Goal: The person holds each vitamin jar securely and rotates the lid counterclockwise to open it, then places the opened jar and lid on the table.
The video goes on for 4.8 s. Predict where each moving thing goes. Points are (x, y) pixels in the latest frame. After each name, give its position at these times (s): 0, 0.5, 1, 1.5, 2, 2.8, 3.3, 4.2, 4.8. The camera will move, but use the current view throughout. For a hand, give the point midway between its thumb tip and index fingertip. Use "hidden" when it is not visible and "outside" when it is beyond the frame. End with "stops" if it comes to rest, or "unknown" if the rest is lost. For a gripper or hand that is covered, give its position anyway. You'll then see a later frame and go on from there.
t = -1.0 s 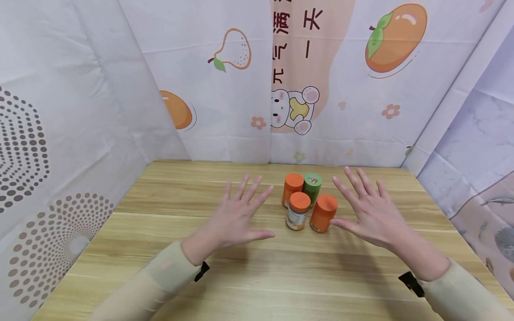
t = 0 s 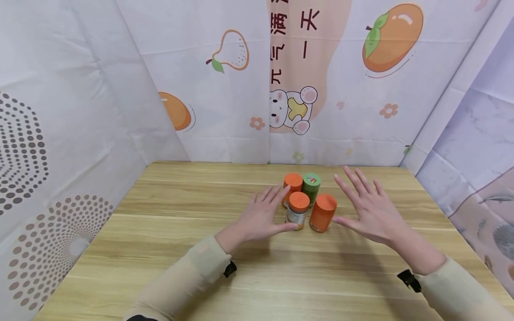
gray vitamin jar with white label: (296, 216) (296, 216) (296, 216) (299, 217) (298, 217) (293, 207) (276, 202) (257, 190) (252, 187)
orange screw lid: (299, 201) (299, 201) (299, 201) (302, 203) (302, 203) (298, 194) (288, 189) (272, 183) (268, 181)
left hand: (293, 206) (296, 204) (299, 203) (302, 206) (303, 212) (299, 203) (285, 198) (266, 192) (261, 190)
right hand: (334, 199) (338, 199) (337, 194) (336, 191) (331, 188) (321, 181) unknown

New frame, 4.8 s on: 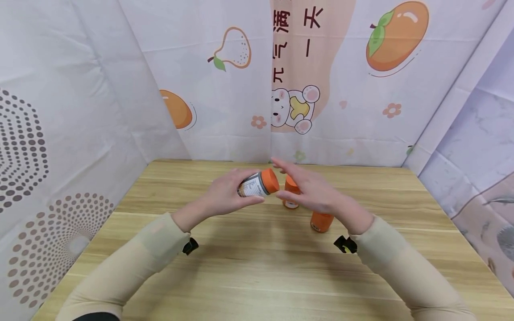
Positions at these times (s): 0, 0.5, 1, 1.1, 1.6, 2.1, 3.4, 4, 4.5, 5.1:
gray vitamin jar with white label: (253, 186) (250, 188) (252, 190) (252, 190) (252, 192) (252, 192) (254, 196) stops
orange screw lid: (270, 181) (267, 182) (271, 184) (272, 184) (273, 187) (274, 186) (276, 191) stops
right hand: (271, 177) (264, 182) (266, 187) (267, 187) (269, 189) stops

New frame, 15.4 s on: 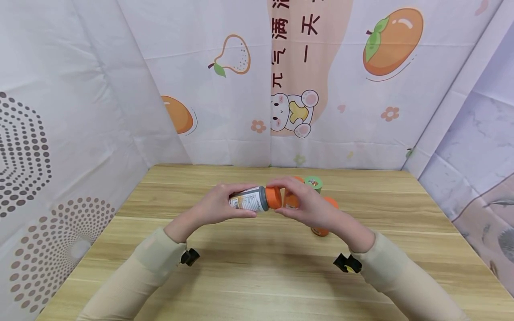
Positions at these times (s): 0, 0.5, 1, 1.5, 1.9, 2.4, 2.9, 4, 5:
gray vitamin jar with white label: (247, 200) (246, 200) (242, 199) (234, 200) (222, 201) (210, 197) (202, 190) (194, 191) (193, 194)
orange screw lid: (273, 197) (275, 195) (276, 196) (270, 197) (267, 195) (255, 191) (247, 186) (236, 190) (240, 200)
left hand: (255, 203) (252, 203) (247, 202) (239, 204) (226, 204) (213, 199) (204, 192) (195, 191) (194, 193)
right hand: (270, 201) (272, 199) (271, 199) (265, 199) (263, 197) (252, 192) (243, 186) (232, 191) (236, 203)

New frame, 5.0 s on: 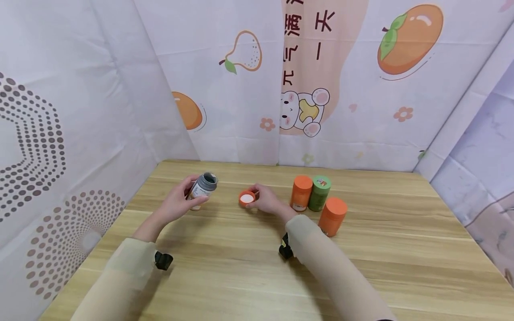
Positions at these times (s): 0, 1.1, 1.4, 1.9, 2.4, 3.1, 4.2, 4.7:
gray vitamin jar with white label: (202, 190) (201, 189) (204, 189) (210, 187) (218, 189) (224, 193) stops
left hand: (203, 189) (201, 188) (204, 186) (210, 185) (217, 186) (221, 190) (221, 189) (221, 174)
right hand: (244, 201) (246, 202) (246, 197) (253, 193) (257, 193) (280, 194) (301, 193) (319, 189)

